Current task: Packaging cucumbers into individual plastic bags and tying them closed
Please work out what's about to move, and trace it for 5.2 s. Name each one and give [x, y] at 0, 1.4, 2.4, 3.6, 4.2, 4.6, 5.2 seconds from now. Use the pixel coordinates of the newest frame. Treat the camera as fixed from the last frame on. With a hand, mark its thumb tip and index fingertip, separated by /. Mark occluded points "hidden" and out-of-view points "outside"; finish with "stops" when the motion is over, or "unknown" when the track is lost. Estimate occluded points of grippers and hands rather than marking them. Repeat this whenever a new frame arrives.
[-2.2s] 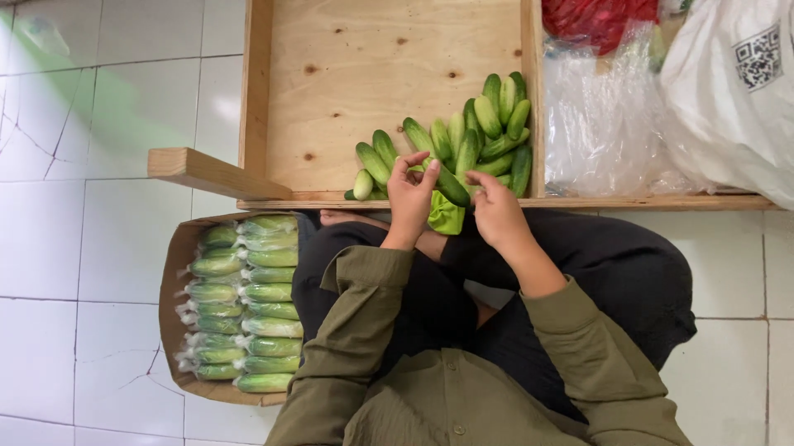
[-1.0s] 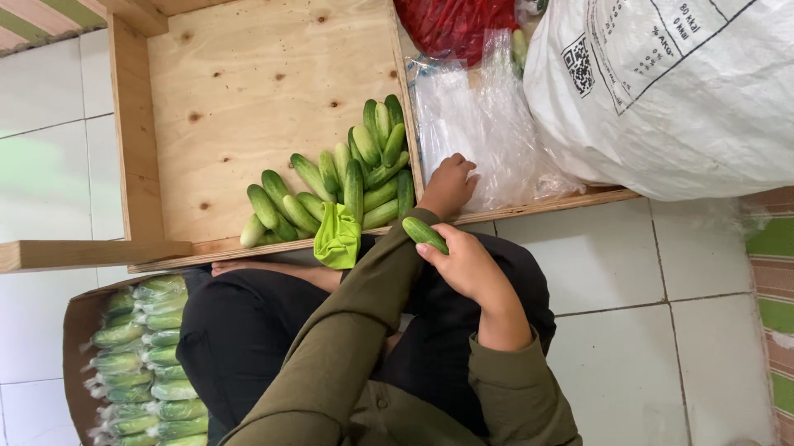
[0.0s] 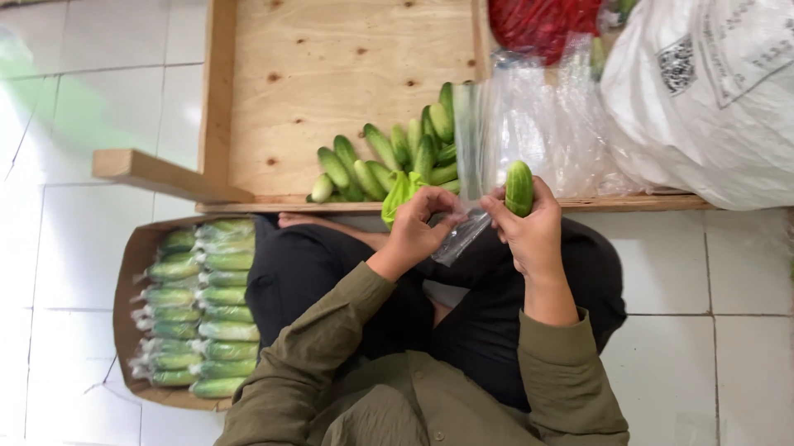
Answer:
dark green cucumber: [519, 188] [463, 177] [394, 189] [381, 192] [370, 199] [380, 206] [398, 216]
clear plastic bag: [469, 186] [430, 187] [401, 208] [373, 144] [373, 141] [407, 154] [438, 173]
left hand: [464, 218]/[451, 201] [398, 190]/[395, 187] [407, 207]/[409, 185] [389, 181]/[392, 171] [371, 175]/[376, 169] [398, 187]/[402, 179] [417, 208]/[424, 202]
right hand: [481, 196]/[504, 192] [454, 197]/[484, 170] [382, 208]/[392, 175] [412, 212]/[432, 168] [402, 210]/[395, 212] [417, 194]/[422, 168] [495, 105]/[493, 107]

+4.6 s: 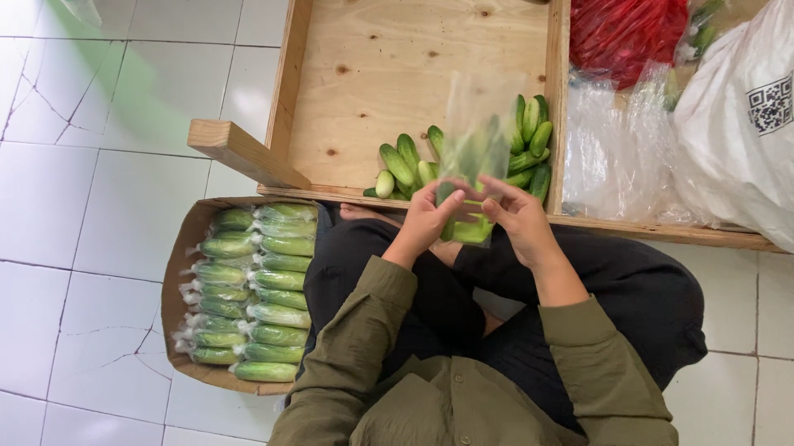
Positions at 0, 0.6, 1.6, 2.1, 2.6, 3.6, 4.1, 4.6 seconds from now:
dark green cucumber: [447, 208] [462, 220] [451, 200] [454, 195] [462, 205] [445, 244] [444, 249] [445, 252]
clear plastic bag: [474, 161] [505, 183] [462, 146] [453, 142] [449, 141] [470, 186] [478, 199] [483, 206]
left hand: [469, 192]/[471, 184] [484, 214]/[489, 209] [459, 180]/[468, 169] [435, 177]/[461, 168] [451, 187]/[460, 161] [475, 201]/[475, 209] [484, 213]/[485, 221] [486, 219]/[488, 229]
right hand: [480, 200]/[485, 176] [582, 124]/[578, 126] [481, 196]/[489, 189] [447, 213]/[458, 199] [456, 211]/[468, 197] [453, 214]/[465, 184] [497, 152]/[502, 142] [502, 179]/[505, 171]

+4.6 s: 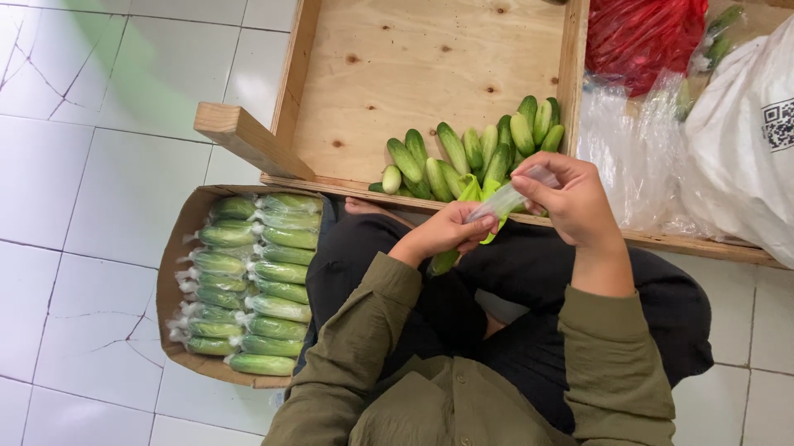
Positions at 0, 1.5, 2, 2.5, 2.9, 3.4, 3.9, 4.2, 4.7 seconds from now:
dark green cucumber: [449, 251] [485, 209] [482, 208] [479, 205] [476, 248] [462, 245] [453, 231] [441, 243] [445, 240]
clear plastic bag: [491, 207] [482, 197] [477, 200] [471, 192] [474, 235] [463, 233] [455, 219] [444, 232] [449, 231]
left hand: [493, 220]/[494, 231] [500, 193]/[490, 192] [475, 186]/[463, 189] [470, 193]/[462, 192] [477, 226]/[466, 216] [470, 224]/[461, 216] [461, 212]/[459, 208] [453, 203]/[455, 196] [463, 208]/[458, 199]
right hand: [513, 181]/[517, 174] [457, 206]/[452, 196] [468, 205]/[469, 210] [469, 202]/[471, 201] [477, 206]/[486, 202] [472, 215]/[464, 196] [461, 210]/[466, 210] [460, 206]/[463, 209] [456, 208]/[460, 199]

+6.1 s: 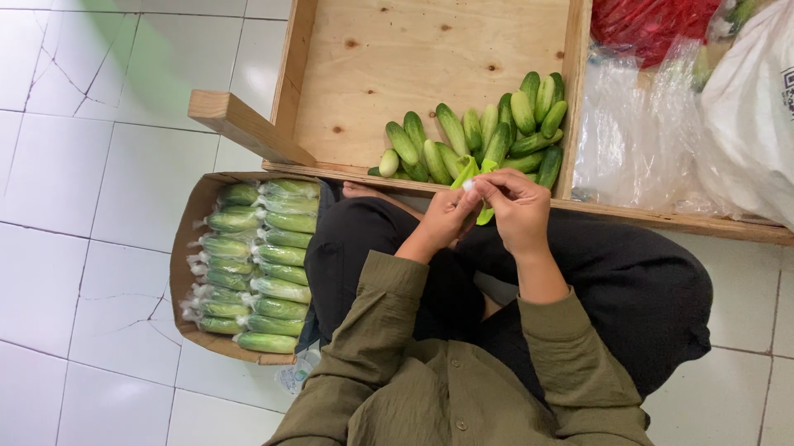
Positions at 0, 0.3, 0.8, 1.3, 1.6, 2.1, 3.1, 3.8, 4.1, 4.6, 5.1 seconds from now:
dark green cucumber: [460, 227] [461, 219] [461, 207] [456, 194] [386, 207] [257, 213] [244, 234] stops
clear plastic bag: [465, 204] [482, 191] [460, 196] [450, 184] [378, 200] [251, 212] [240, 233] [244, 228] stops
lime green cloth: [478, 188] [478, 188] [478, 188] [478, 188] [478, 188] [478, 188] [478, 188] [478, 188] [478, 188] [494, 196] [493, 190]
left hand: [476, 189]/[474, 220] [482, 191]/[478, 224] [435, 169]/[482, 187] [439, 171]/[466, 174] [325, 200]/[354, 201] [262, 226]/[227, 220] [250, 240]/[234, 235] [249, 238]/[229, 233] [284, 219]/[277, 210] [476, 197]/[471, 191] [454, 168]/[458, 163]
right hand: [477, 177]/[478, 177] [493, 170]/[493, 173] [508, 161]/[505, 150] [452, 206]/[451, 181] [392, 228]/[385, 197] [267, 222]/[269, 199] [264, 231]/[258, 227] [263, 217]/[249, 204] [368, 187]/[360, 183] [487, 218]/[502, 186] [503, 206]/[507, 200]

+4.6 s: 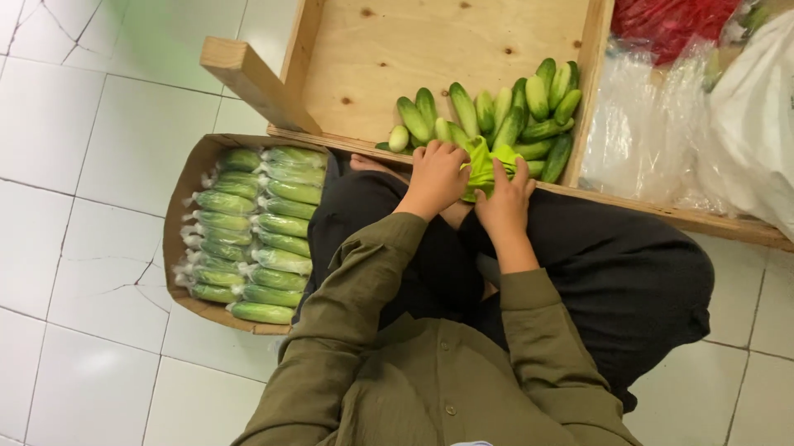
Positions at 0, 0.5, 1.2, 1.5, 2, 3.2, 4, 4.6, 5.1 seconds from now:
lime green cloth: [488, 170] [485, 167] [485, 169] [482, 165] [501, 151] [526, 145] [506, 143] [460, 171] [505, 137]
pale green cucumber: [485, 111] [485, 111] [487, 110] [492, 61] [462, 137] [499, 147] [485, 157] [462, 129] [477, 158]
left hand: [469, 169]/[465, 163] [450, 141]/[454, 136] [492, 114]/[481, 111] [489, 98]/[481, 78] [457, 128]/[479, 128] [513, 155]/[504, 141] [485, 127]/[499, 125] [450, 111]/[465, 109] [480, 129]/[485, 127]
right hand: [479, 193]/[496, 162] [495, 183]/[500, 177] [491, 184]/[498, 177] [490, 181]/[499, 173] [511, 156]/[516, 159] [526, 119]/[515, 141] [504, 129]/[510, 116] [461, 157]/[472, 150] [506, 121]/[533, 105]

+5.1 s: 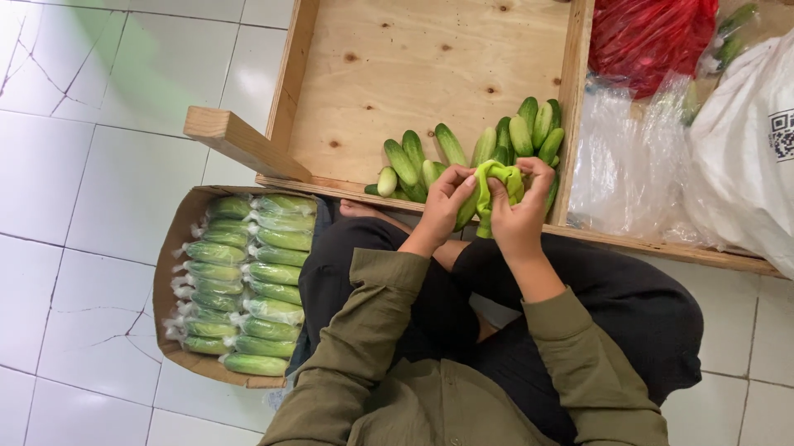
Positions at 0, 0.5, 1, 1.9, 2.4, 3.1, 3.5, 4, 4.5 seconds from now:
lime green cloth: [495, 190] [494, 194] [445, 221] [466, 204] [449, 219] [443, 220] [461, 203] [453, 216] [478, 197]
pale green cucumber: [469, 204] [470, 206] [447, 180] [467, 182] [449, 181] [435, 180] [461, 185] [449, 176] [460, 200]
left hand: [470, 178]/[475, 175] [474, 182]/[478, 177] [434, 158]/[444, 148] [459, 169]/[467, 178] [437, 162]/[450, 166] [423, 153]/[437, 152] [448, 166]/[463, 147] [450, 159]/[444, 134] [464, 172]/[468, 151]
right hand: [495, 177]/[520, 162] [493, 174]/[502, 176] [444, 209]/[450, 206] [468, 189]/[476, 190] [443, 212]/[450, 208] [440, 211]/[447, 206] [460, 190]/[469, 185] [449, 202]/[456, 197] [479, 177]/[487, 178]

